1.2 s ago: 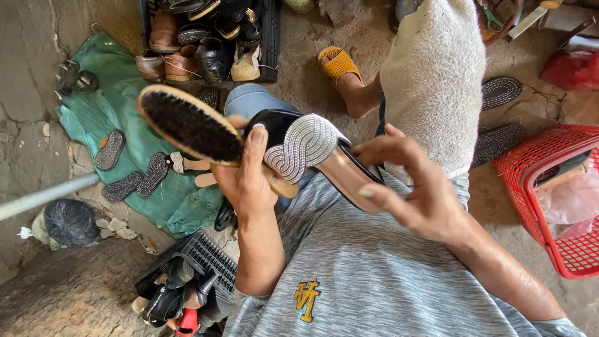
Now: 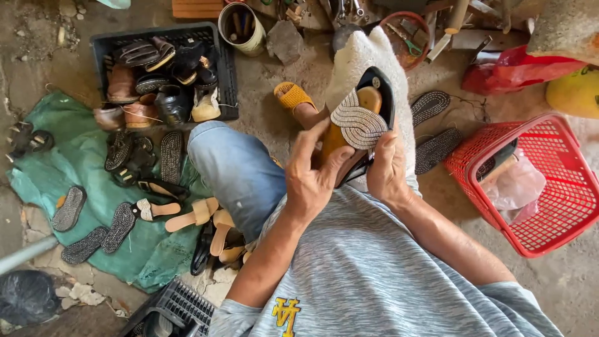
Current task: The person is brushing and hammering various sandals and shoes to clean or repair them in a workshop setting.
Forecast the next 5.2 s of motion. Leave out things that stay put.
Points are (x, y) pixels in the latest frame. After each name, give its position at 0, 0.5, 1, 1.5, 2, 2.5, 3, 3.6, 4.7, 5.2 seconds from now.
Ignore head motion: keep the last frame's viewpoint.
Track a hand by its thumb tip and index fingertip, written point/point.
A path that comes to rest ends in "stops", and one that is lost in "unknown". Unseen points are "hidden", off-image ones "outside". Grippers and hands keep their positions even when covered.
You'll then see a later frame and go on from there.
wooden shoe brush: (344, 131) (351, 134) (321, 138) (374, 107) (335, 107) (366, 121) (340, 114) (317, 87) (326, 100) (339, 105)
black heeled sandal with silver woven strap: (363, 126) (388, 101) (462, 67) (458, 74) (415, 65) (365, 111) (383, 146) (383, 130) (386, 130) (385, 135)
left hand: (353, 152)/(329, 122) (351, 159)/(338, 128) (324, 159)/(311, 135) (359, 135)/(347, 102) (332, 134)/(319, 103) (346, 145)/(336, 112) (324, 138)/(310, 105) (310, 114)/(298, 87) (319, 125)/(304, 96) (326, 122)/(315, 86)
right hand: (393, 144)/(379, 125) (407, 90)/(399, 52) (484, 65)/(473, 55) (469, 80)/(480, 68) (377, 95)/(446, 40) (359, 160)/(374, 107) (399, 160)/(375, 140) (410, 137)/(372, 138) (412, 137)/(379, 151) (395, 148)/(379, 126)

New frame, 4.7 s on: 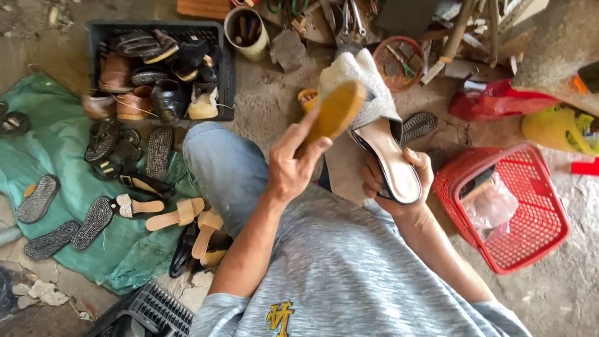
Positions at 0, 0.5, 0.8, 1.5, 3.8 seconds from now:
wooden shoe brush: (335, 112) (347, 118) (319, 107) (286, 176) (124, 201)
black heeled sandal with silver woven strap: (382, 145) (379, 151) (372, 142) (349, 117) (150, 73)
left hand: (326, 136)/(313, 106) (333, 133)/(325, 98) (311, 132)/(299, 105) (311, 201)/(301, 199) (145, 196)/(142, 203)
right hand: (412, 154)/(380, 165) (393, 163)/(378, 141) (389, 163)/(377, 133) (337, 167)/(334, 134) (286, 105)/(301, 72)

